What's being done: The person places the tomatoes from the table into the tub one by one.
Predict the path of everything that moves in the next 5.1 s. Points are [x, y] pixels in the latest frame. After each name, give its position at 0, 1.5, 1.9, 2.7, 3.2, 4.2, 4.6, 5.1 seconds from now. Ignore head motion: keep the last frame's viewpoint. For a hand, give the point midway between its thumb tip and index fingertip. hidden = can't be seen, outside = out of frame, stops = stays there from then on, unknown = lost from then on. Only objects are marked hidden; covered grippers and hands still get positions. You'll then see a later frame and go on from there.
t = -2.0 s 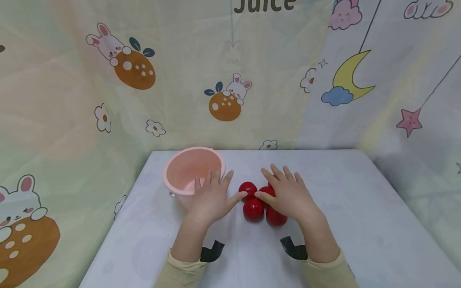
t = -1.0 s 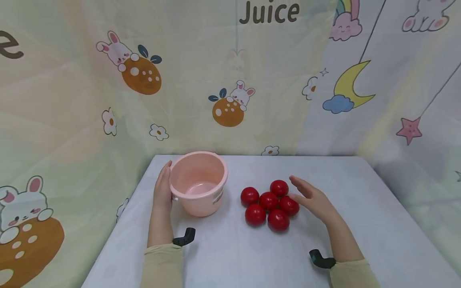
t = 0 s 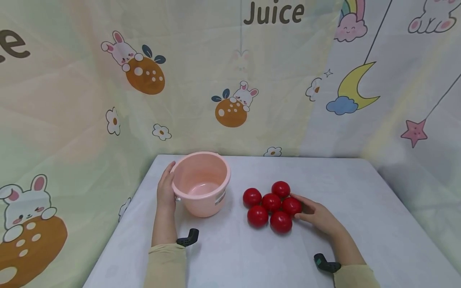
red tomato: [292, 206] [275, 172] [257, 168] [232, 162] [217, 156] [197, 165] [191, 170] [189, 177]
right hand: [294, 206] [279, 171] [263, 166] [237, 159] [222, 153] [200, 164] [194, 169] [194, 177]

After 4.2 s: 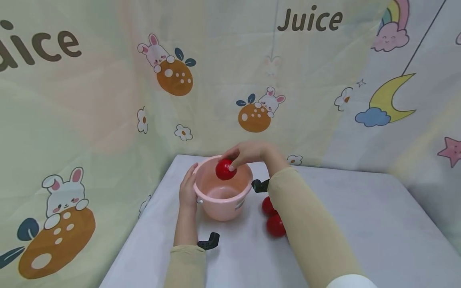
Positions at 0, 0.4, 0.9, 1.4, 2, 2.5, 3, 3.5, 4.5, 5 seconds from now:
red tomato: [225, 169] [219, 173] [217, 180] [224, 189] [223, 197] stops
right hand: [225, 167] [218, 172] [217, 179] [223, 188] [223, 188] [226, 176] [250, 167] [278, 170] [308, 194] [307, 198]

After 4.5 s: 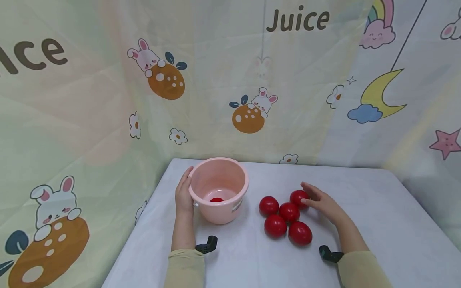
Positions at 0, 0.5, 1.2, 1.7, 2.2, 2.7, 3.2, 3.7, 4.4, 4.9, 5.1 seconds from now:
red tomato: [299, 199] [299, 199] [299, 199] [299, 190] [298, 178] [294, 164] [277, 158] [257, 157] [231, 163] [222, 173] [219, 176]
right hand: [303, 192] [303, 196] [303, 197] [303, 188] [303, 175] [299, 161] [281, 155] [260, 155] [233, 162] [223, 171] [219, 173]

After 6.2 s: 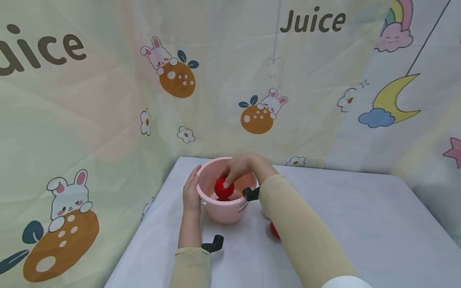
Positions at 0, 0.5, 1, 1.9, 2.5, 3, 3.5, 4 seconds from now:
red tomato: [224, 187] [232, 200] stops
right hand: [222, 186] [227, 192] [226, 188] [256, 169] [279, 179] [294, 193] [297, 208] [298, 213]

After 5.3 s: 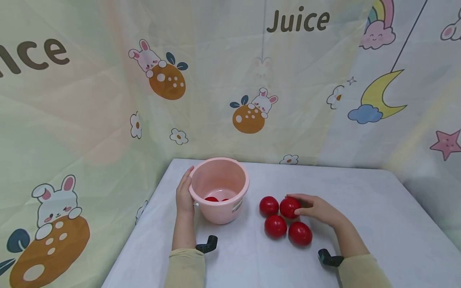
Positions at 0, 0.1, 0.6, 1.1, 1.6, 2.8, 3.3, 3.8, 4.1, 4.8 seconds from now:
red tomato: [290, 207] [290, 205] [291, 195] [287, 184] [276, 172] [239, 167] [226, 168] [218, 172] [216, 176] [219, 183]
right hand: [292, 206] [293, 204] [293, 193] [290, 182] [278, 169] [239, 164] [227, 165] [218, 169] [215, 173] [218, 182]

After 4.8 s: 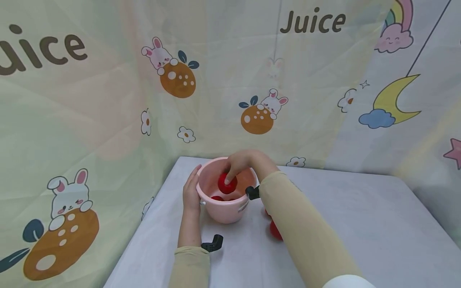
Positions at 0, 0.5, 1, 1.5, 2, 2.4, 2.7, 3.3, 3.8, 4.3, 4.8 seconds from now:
right hand: [226, 182] [228, 186] [228, 185] [230, 179] [248, 165] [262, 166] [277, 173] [296, 201] [305, 227] [306, 233] [306, 234]

